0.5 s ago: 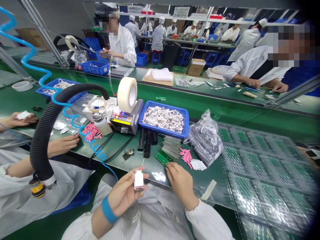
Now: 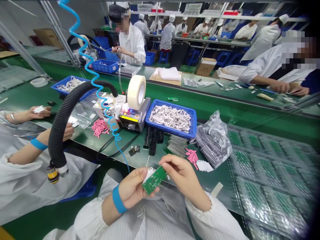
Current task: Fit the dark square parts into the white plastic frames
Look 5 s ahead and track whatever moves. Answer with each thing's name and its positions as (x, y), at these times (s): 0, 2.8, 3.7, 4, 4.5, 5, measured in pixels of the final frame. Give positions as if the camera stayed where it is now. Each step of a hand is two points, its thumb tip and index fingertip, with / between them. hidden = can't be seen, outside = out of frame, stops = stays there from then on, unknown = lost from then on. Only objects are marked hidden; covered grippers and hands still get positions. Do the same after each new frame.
green circuit board: (154, 180) (208, 113) (208, 115) hidden hidden hidden
white plastic frame: hidden hidden hidden hidden (193, 117) (163, 159)
right hand: (163, 162)/(160, 165) (209, 114)/(204, 114) (165, 122)/(166, 114) (167, 117)/(169, 114) (189, 115)/(190, 116) (163, 159)/(160, 162)

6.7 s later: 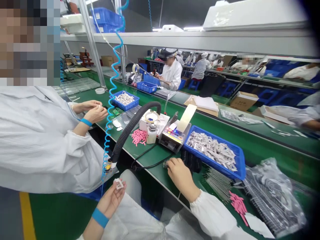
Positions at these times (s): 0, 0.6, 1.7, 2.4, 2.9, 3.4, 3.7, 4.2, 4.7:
white plastic frame: (119, 184) (101, 174) outside (203, 228) (184, 203) (206, 231) (202, 224) (212, 233) outside
dark square part: (166, 164) (104, 179) (217, 216) (203, 211) (190, 196) (205, 215) (213, 220) (219, 219) (215, 218)
clear protective film: hidden hidden (227, 217) (215, 211) (211, 214) hidden hidden hidden hidden
left hand: (118, 182)/(121, 177) (104, 174)/(106, 170) outside/(226, 238) outside/(214, 226) (182, 198)/(188, 195) (206, 231)/(211, 229) (203, 222)/(212, 227) (210, 230)/(220, 233) outside
right hand: (170, 169)/(164, 167) (103, 174)/(103, 178) (219, 210)/(218, 213) (205, 202)/(205, 211) (233, 217)/(236, 228) (204, 227)/(203, 206) (207, 231)/(205, 211) (228, 228)/(220, 210) (216, 210)/(217, 216)

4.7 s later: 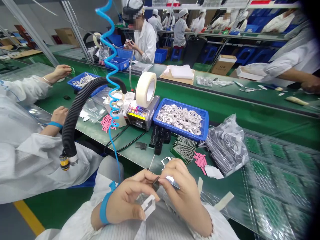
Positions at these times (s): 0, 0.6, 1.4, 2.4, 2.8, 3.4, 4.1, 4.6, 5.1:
white plastic frame: (148, 207) (149, 205) (150, 199) (149, 193) (143, 195) (143, 185) (149, 197) (151, 199) (153, 182)
dark square part: (156, 183) (155, 182) (157, 182) (158, 181) (155, 182) (156, 178) (149, 198) (151, 199) (153, 182)
left hand: (145, 221)/(160, 202) (146, 218)/(159, 201) (148, 201)/(159, 196) (146, 192)/(157, 191) (139, 193)/(152, 194) (139, 180)/(153, 180) (155, 185)/(160, 202) (155, 187)/(162, 196) (150, 176)/(160, 178)
right hand: (162, 175)/(161, 180) (161, 176)/(161, 182) (164, 184)/(163, 191) (169, 185)/(169, 192) (168, 179)/(169, 174) (161, 183)/(158, 169) (160, 185)/(144, 191) (160, 212)/(145, 191) (211, 171)/(213, 171)

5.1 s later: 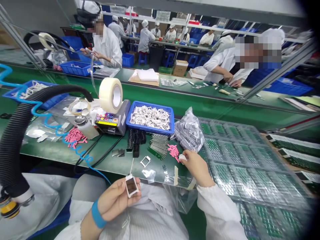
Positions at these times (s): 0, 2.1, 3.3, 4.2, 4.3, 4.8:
white plastic frame: (131, 186) (119, 201) (128, 177) (122, 183) (121, 183) (120, 181)
dark square part: (131, 186) (119, 202) hidden hidden hidden hidden
white square sheet: (182, 157) (137, 184) (128, 177) (122, 183) (121, 183) (120, 181)
pink rubber strip: hidden hidden hidden (138, 182) (134, 185) (125, 188)
left hand: (128, 181)/(138, 179) (109, 200)/(128, 189) (123, 173)/(133, 171) (116, 180)/(131, 173) (114, 181)/(130, 173) (114, 179)/(127, 172)
right hand: (181, 157)/(183, 156) (145, 177)/(132, 175) (157, 160)/(156, 156) (146, 176)/(144, 181) (141, 179)/(138, 186) (133, 181)/(130, 187)

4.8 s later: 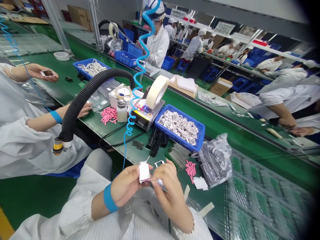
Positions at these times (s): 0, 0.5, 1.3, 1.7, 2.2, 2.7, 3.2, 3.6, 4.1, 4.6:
white plastic frame: (144, 172) (140, 168) (136, 171) (71, 154) (72, 154) (124, 161) (132, 165) (134, 165) (134, 166) (144, 183)
dark square part: hidden hidden hidden (71, 154) (72, 154) (124, 161) (132, 165) (134, 166) (134, 166) hidden
pink rubber strip: (146, 181) (141, 176) hidden hidden hidden hidden hidden hidden hidden hidden
left hand: (141, 167)/(151, 167) (138, 163)/(146, 162) (131, 174)/(139, 168) (74, 157)/(72, 148) (74, 158)/(73, 148) (123, 163)/(125, 153) (130, 167)/(133, 156) (131, 167)/(135, 157) (131, 166)/(135, 157) (144, 184)/(146, 183)
right hand: (155, 179)/(151, 182) (152, 177)/(145, 173) (138, 173)/(136, 169) (146, 125)/(143, 126) (144, 118)/(143, 120) (122, 173)/(124, 179) (138, 162)/(137, 168) (139, 162)/(139, 168) (141, 161)/(146, 153) (141, 183)/(137, 178)

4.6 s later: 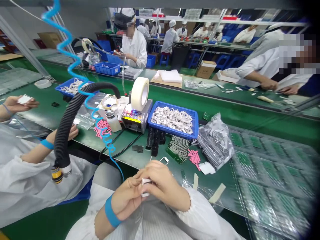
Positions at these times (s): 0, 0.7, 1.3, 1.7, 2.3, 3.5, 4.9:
white plastic frame: (146, 187) (152, 180) (144, 185) (139, 192) hidden hidden hidden
white plastic frame: (163, 161) (163, 161) (163, 161) (163, 161) (163, 161) (163, 161) (132, 187)
green circuit board: hidden (181, 158) (151, 189) (146, 190) (145, 191) hidden hidden
left hand: (146, 187)/(148, 186) (149, 173)/(153, 172) (146, 176)/(155, 178) (141, 179)/(150, 186) (141, 182)/(152, 184) (133, 172)/(132, 171) (129, 189)/(132, 192)
right hand: (141, 188)/(138, 183) (178, 157)/(181, 157) (161, 186)/(161, 184) (155, 183)/(156, 184) (151, 184)/(154, 187) unknown

